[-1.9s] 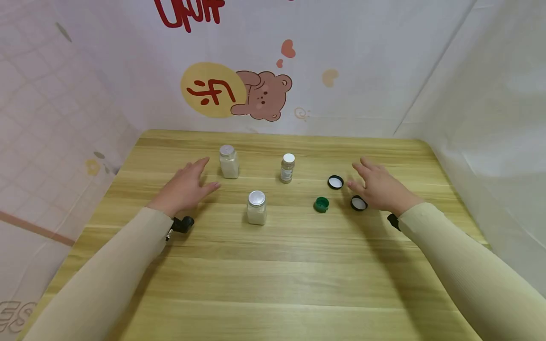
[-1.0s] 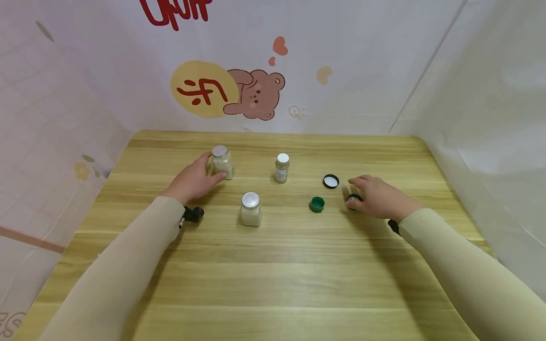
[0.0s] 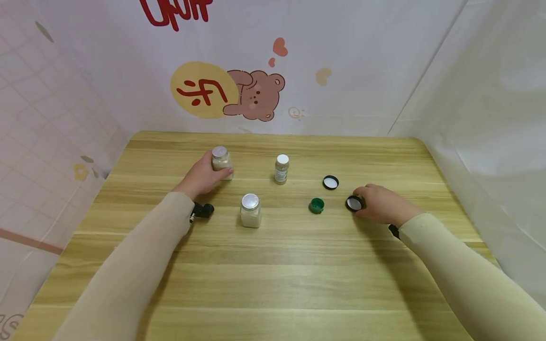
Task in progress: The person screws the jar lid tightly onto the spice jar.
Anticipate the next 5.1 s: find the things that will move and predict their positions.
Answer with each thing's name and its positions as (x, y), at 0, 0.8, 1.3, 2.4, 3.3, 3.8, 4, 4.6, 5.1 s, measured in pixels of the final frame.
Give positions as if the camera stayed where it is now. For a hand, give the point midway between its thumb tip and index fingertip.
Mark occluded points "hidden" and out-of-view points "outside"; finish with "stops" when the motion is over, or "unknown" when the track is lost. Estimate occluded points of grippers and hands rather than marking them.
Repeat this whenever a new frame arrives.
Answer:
black jar lid with white liner: (354, 203) (354, 203) (354, 203) (314, 166) (269, 148) (255, 144) (248, 145) (238, 149) (234, 150)
right hand: (357, 207) (356, 207) (356, 206) (317, 172) (270, 154) (256, 150) (249, 151) (240, 152) (238, 154)

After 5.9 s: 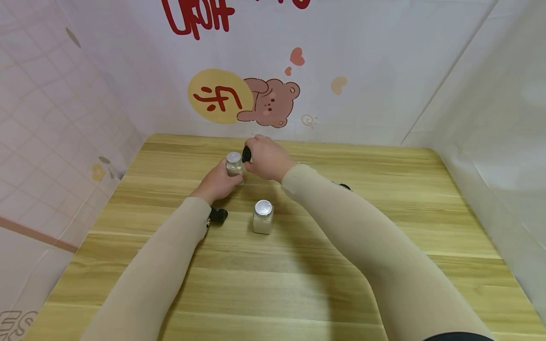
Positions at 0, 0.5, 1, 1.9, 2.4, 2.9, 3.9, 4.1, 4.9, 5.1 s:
black jar lid with white liner: (247, 153) (242, 152) (235, 155) stops
right hand: (247, 157) (242, 155) (235, 157) (232, 159) stops

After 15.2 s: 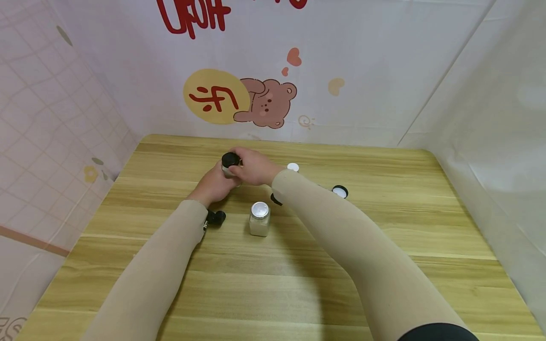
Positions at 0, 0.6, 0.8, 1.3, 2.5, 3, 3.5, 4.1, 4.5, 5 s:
right hand: (227, 161) (228, 161) (228, 161) (227, 161) (228, 161) (228, 162) (234, 147) (272, 126) (306, 134) (329, 160)

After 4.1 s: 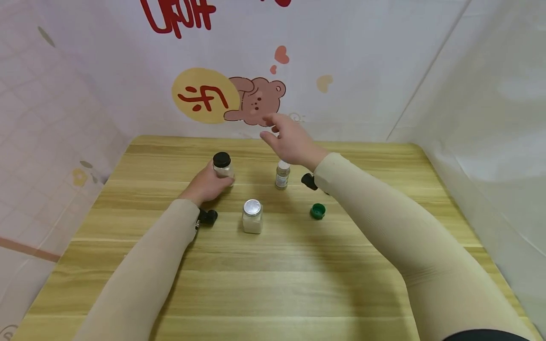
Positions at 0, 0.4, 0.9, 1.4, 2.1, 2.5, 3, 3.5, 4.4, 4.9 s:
left hand: (226, 170) (226, 170) (226, 171) (225, 172) (214, 193) (227, 212) (246, 218) (254, 219) stops
right hand: (261, 125) (295, 132) (319, 157) (327, 170) (332, 179) (333, 183) (334, 187) stops

